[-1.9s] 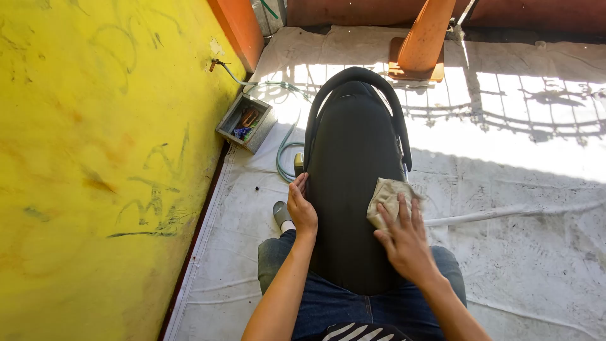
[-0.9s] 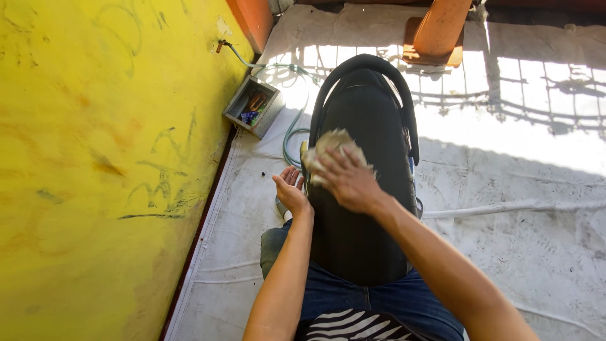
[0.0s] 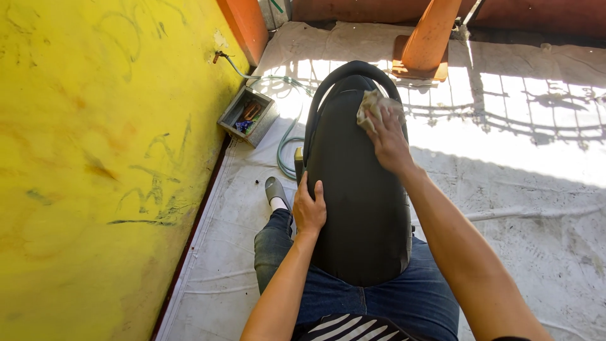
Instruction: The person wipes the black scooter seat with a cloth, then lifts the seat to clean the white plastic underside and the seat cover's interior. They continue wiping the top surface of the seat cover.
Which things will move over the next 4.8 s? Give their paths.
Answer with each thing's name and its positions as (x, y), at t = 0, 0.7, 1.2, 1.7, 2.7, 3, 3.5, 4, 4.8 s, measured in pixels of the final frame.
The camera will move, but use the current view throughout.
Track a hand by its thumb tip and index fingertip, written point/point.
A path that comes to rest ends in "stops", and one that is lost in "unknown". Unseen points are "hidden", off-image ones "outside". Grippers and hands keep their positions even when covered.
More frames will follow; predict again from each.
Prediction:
beige cleaning cloth: (376, 111) (402, 240) (377, 137) (320, 150) (388, 202) (375, 140) (369, 100) (406, 197) (374, 115)
left hand: (319, 182)/(306, 173) (319, 196)/(303, 179) (311, 213)/(301, 194) (301, 213)/(299, 197) (332, 162)/(315, 146) (326, 162)/(315, 146) (326, 165)/(314, 148) (327, 166)/(315, 148) (329, 169)/(315, 149)
right hand: (368, 132)/(366, 110) (394, 260)/(398, 238) (361, 161)/(361, 135) (297, 171)/(298, 163) (370, 228)/(366, 210) (357, 164)/(351, 149) (360, 114)/(359, 96) (396, 214)/(398, 190) (359, 135)/(352, 117)

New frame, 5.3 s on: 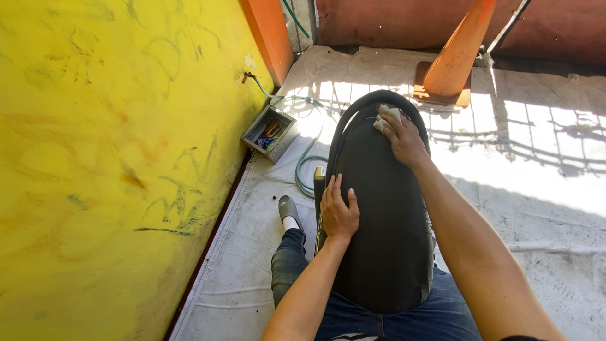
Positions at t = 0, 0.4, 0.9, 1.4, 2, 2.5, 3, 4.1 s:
beige cleaning cloth: (388, 119) (430, 211) (406, 218) (395, 119) (446, 280) (401, 166) (394, 130) (355, 279)
left hand: (351, 190)/(340, 174) (352, 190)/(343, 174) (353, 192)/(343, 177) (350, 190)/(343, 176) (350, 190)/(343, 177) (347, 189)/(343, 175) (347, 188)/(343, 175) (346, 269)/(357, 265)
right hand: (382, 128)/(380, 114) (423, 233)/(426, 207) (390, 237)/(386, 212) (393, 127)/(393, 108) (448, 276)/(448, 250) (382, 184)/(385, 161) (374, 134)/(376, 124) (358, 276)/(361, 230)

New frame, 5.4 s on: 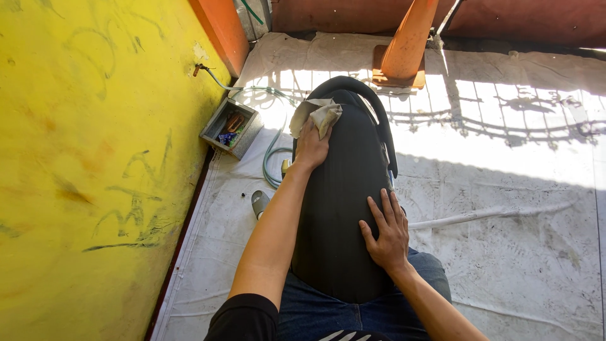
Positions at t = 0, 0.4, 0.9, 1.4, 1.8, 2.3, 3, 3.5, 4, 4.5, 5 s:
beige cleaning cloth: (315, 117) (307, 130) (294, 188) (319, 251) (347, 136) (320, 122) (365, 258) (334, 121) (372, 245) (374, 164) (345, 152)
left hand: (330, 128)/(320, 117) (321, 142)/(316, 134) (307, 201)/(300, 202) (336, 272)/(324, 243) (354, 163)/(361, 130) (322, 135)/(321, 122) (367, 288)/(380, 259) (342, 143)/(334, 122) (351, 239)/(355, 231) (351, 159)/(349, 154) (326, 135)/(308, 123)
right hand: (361, 221)/(368, 198) (362, 223)/(369, 198) (363, 223)/(369, 198) (363, 224)/(373, 198) (364, 222)/(372, 197) (366, 222)/(373, 198) (395, 220)/(384, 210) (378, 240)/(385, 214) (414, 231)/(389, 209) (402, 166)/(407, 154) (329, 167)/(342, 133)

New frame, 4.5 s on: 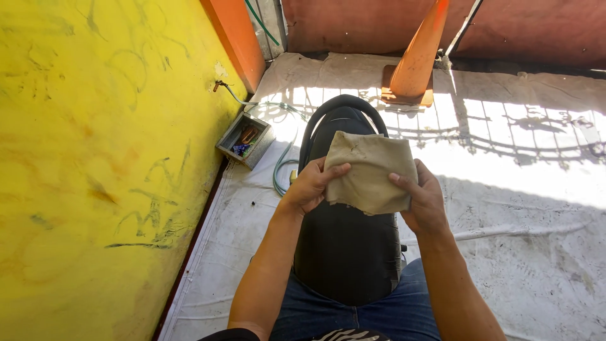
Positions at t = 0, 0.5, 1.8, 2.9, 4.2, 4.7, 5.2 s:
beige cleaning cloth: (370, 172) (347, 163) (356, 216) (357, 140) (364, 169) (353, 132) (343, 227)
left hand: (349, 167)/(349, 163) (330, 146)/(316, 136) (327, 171)/(311, 158) (298, 184)/(295, 179) (312, 179)/(296, 175) (309, 181)/(295, 175) (303, 188)/(298, 176)
right hand: (396, 175)/(401, 164) (333, 175)/(345, 145) (347, 226)/(343, 204) (346, 128)/(352, 116) (346, 172)/(347, 153) (328, 128)/(327, 122) (345, 223)/(332, 214)

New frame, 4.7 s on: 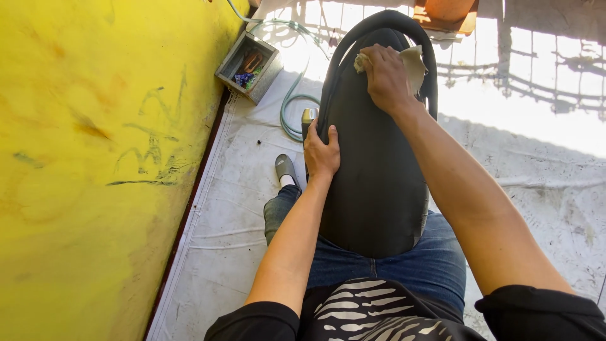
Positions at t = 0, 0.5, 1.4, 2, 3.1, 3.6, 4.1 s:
beige cleaning cloth: (396, 68) (372, 185) (371, 187) (378, 192) (381, 219) (392, 119) (397, 165)
left hand: (332, 128)/(315, 119) (328, 137)/(322, 123) (362, 192)/(357, 187) (336, 183)/(337, 174) (375, 202)/(375, 211) (417, 173)/(411, 150) (386, 156)/(396, 157)
right hand: (364, 61)/(363, 52) (378, 184)/(362, 171) (389, 196)/(388, 181) (412, 209)/(419, 192) (377, 218)/(385, 175) (446, 173)/(439, 131) (421, 166)/(428, 152)

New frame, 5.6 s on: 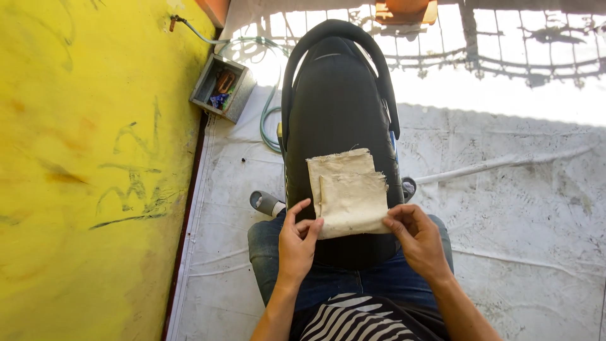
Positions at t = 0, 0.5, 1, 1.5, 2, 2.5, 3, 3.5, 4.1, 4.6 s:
beige cleaning cloth: (347, 193) (364, 81) (342, 149) (323, 79) (331, 246) (368, 184) (350, 74) (382, 184) (333, 82) (302, 257)
left hand: (320, 222)/(308, 203) (324, 138)/(286, 94) (312, 197)/(293, 180) (275, 163)/(271, 149) (259, 131)/(260, 119) (311, 125)/(298, 105) (306, 123)/(299, 104) (324, 131)/(294, 113) (294, 183)/(283, 173) (233, 159)/(251, 155)
right hand: (387, 224)/(388, 215) (432, 127)/(462, 108) (356, 213)/(371, 180) (310, 83)/(312, 64) (345, 260)/(331, 253) (346, 198)/(359, 166) (339, 64)/(343, 46) (376, 192)/(386, 164) (314, 90)/(306, 72) (294, 277)/(293, 274)

